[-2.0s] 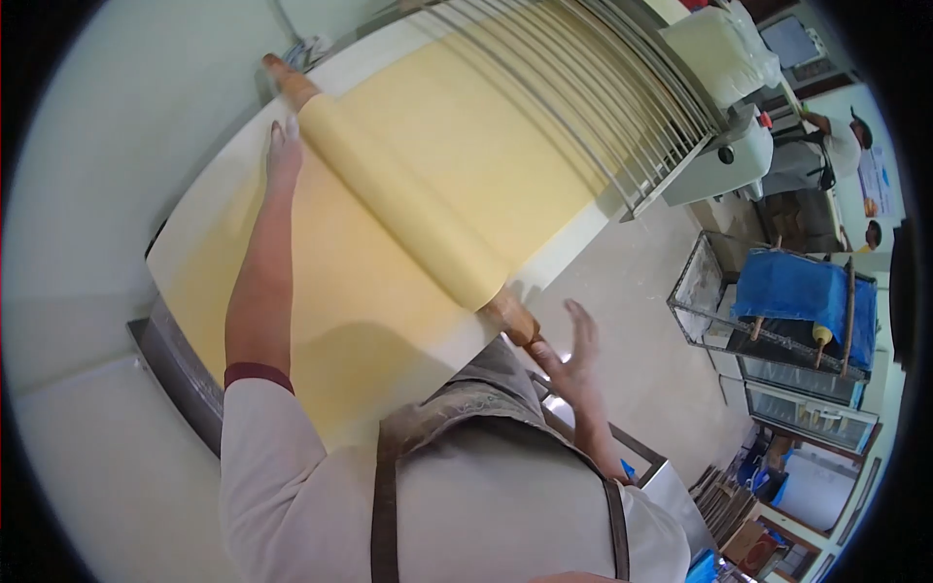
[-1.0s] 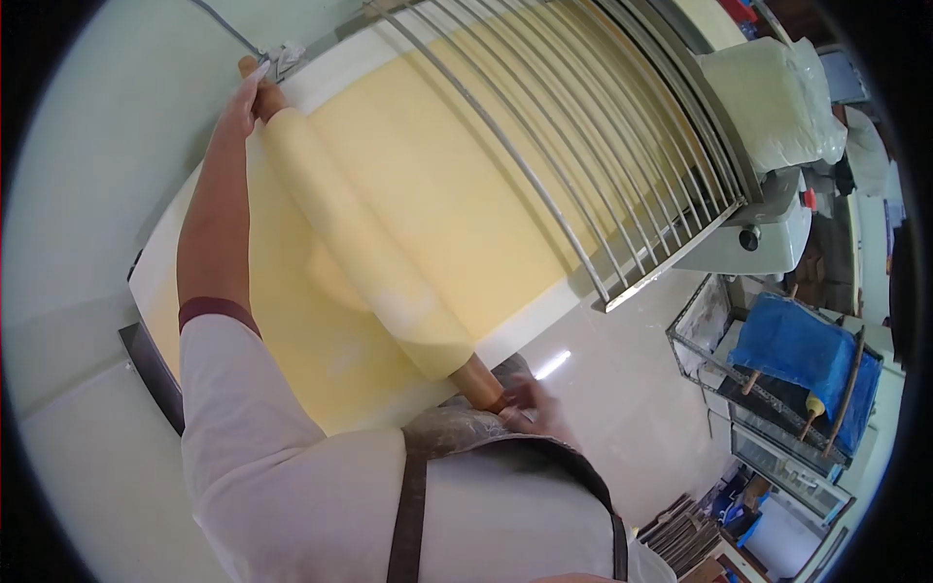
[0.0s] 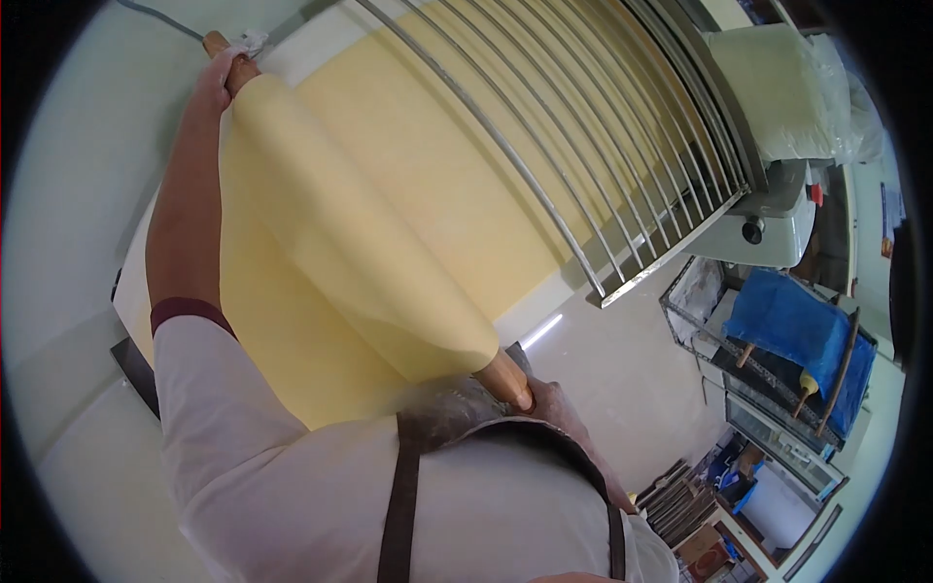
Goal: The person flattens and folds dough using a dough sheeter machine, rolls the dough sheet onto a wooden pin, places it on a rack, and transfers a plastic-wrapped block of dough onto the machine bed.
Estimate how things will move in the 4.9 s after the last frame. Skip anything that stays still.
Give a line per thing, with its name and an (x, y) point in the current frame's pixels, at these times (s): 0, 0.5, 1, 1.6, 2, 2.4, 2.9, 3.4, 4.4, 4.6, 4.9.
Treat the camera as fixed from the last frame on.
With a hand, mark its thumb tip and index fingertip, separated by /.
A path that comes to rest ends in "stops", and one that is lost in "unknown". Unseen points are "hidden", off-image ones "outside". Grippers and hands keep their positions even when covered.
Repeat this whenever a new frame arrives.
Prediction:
wooden rolling pin: (362, 230) (381, 222) (381, 211) (375, 204) (384, 199) (396, 192) (399, 185) (405, 190) stops
long yellow dough sheet: (362, 233) (377, 234) (372, 224) (368, 214) (375, 206) (393, 196) (399, 185) (405, 190) stops
left hand: (245, 43)/(245, 48) (247, 33)/(250, 36) (258, 33)/(261, 40) (276, 27)/(249, 43) (273, 23)/(265, 47) (273, 23)/(260, 37) (281, 13)/(286, 20) (289, 8)/(288, 23) (289, 8)/(277, 18) (295, 4)/(281, 14) (291, 9)/(284, 20)
right hand: (513, 402)/(517, 384) (535, 392)/(539, 375) (531, 397)/(537, 378) (526, 400)/(534, 383) (531, 387)/(539, 372) (541, 385)/(552, 367) (547, 387)/(559, 367) (550, 388)/(560, 369) (542, 398)/(555, 377) stops

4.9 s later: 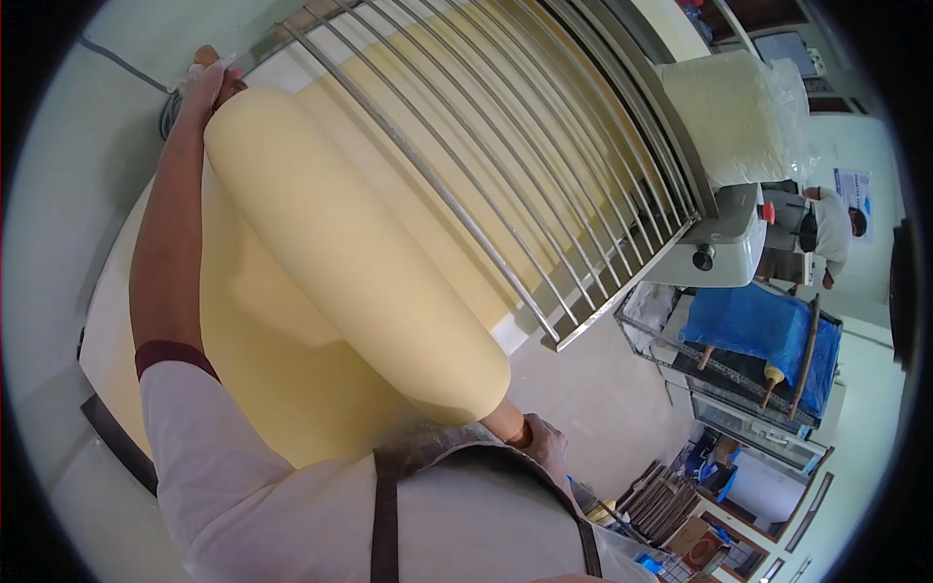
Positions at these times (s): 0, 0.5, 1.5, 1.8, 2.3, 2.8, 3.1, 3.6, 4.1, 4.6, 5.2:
wooden rolling pin: (354, 258) (353, 254) (298, 298) (398, 417) (558, 465) (698, 384) (752, 382) (761, 335) (767, 321) (767, 314) (745, 321)
long yellow dough sheet: (354, 258) (352, 254) (299, 332) (399, 445) (573, 484) (706, 392) (757, 388) (767, 338) (774, 323) (773, 316) (750, 322)
right hand: (509, 437)/(520, 418) (509, 435)/(522, 421) (576, 473)/(571, 457) (679, 505)/(657, 468) (671, 558)/(667, 540) (699, 499)/(691, 503) (735, 516)/(733, 509) (759, 446)/(755, 445) (739, 450)/(738, 447) (736, 423)/(736, 418) (739, 396)/(739, 393)

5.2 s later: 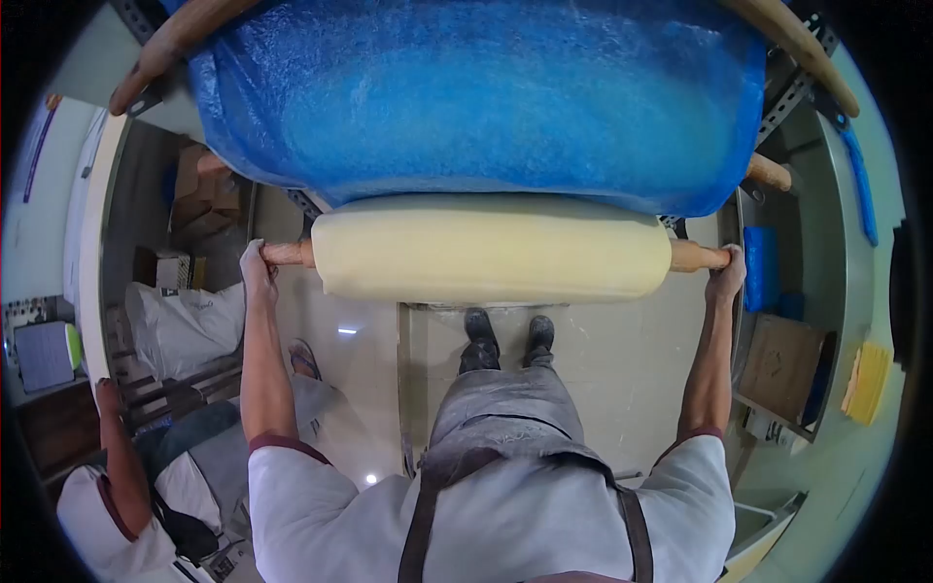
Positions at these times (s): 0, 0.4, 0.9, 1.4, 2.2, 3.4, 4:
wooden rolling pin: (493, 251) (484, 242) (486, 248) (487, 214) (487, 214) (487, 214) hidden
long yellow dough sheet: (493, 251) (482, 244) (484, 248) (488, 214) (488, 214) (488, 214) hidden
blue plastic cover sheet: (481, 109) (481, 109) (481, 109) (481, 109) (531, 204) (414, 209) hidden
left hand: (260, 235)/(265, 242) (272, 214)/(280, 218) (270, 207)/(282, 212) (265, 213)/(275, 210) (147, 351)/(186, 252) (553, 286)/(530, 276) (752, 220)/(745, 217)
right hand: (733, 243)/(728, 247) (717, 218)/(710, 219) (708, 214)/(704, 211) (722, 241)/(734, 243) (705, 333)/(667, 278) (738, 392)/(738, 385) (854, 358)/(854, 357)

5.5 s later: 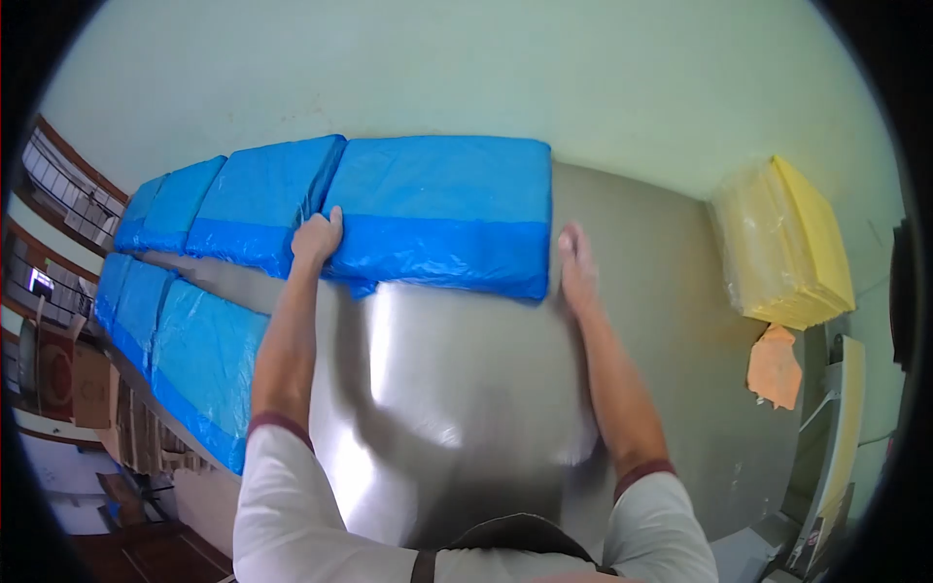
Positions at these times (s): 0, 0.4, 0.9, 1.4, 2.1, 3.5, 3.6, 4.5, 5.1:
rectangular dough block: (440, 214) (475, 312) (466, 543) outside outside (835, 440) stops
blue plastic dough wrapper: (440, 217) (475, 315) (463, 553) outside outside (839, 440) (850, 439) stops
left hand: (338, 203)/(320, 219) (368, 319)/(341, 304) (363, 553)/(366, 530) outside (684, 571)/(678, 567) (868, 379)/(866, 388) (869, 377)/(866, 385) (856, 387)/(856, 382) (857, 387)/(855, 387)
right hand: (561, 234)/(573, 222) (584, 275)/(590, 271) (571, 570)/(580, 544) unknown

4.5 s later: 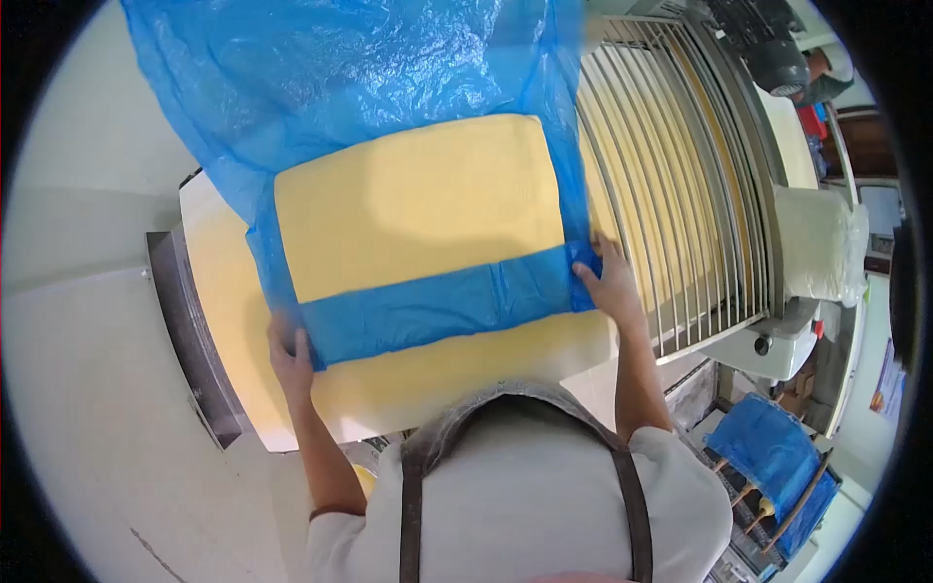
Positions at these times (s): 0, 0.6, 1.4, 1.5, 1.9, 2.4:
blue plastic dough wrapper: (408, 160) (400, 167) (423, 217) stops
left hand: (296, 326)/(284, 310) (320, 410)/(323, 410) (366, 311)/(323, 288) (360, 324)/(313, 300) (362, 342)/(313, 317) (314, 390)/(284, 371)
right hand: (582, 259)/(597, 231) (623, 362)/(617, 351) (851, 244)/(850, 228) (873, 281)/(881, 276) (655, 302)/(666, 290) (574, 324)/(572, 303)

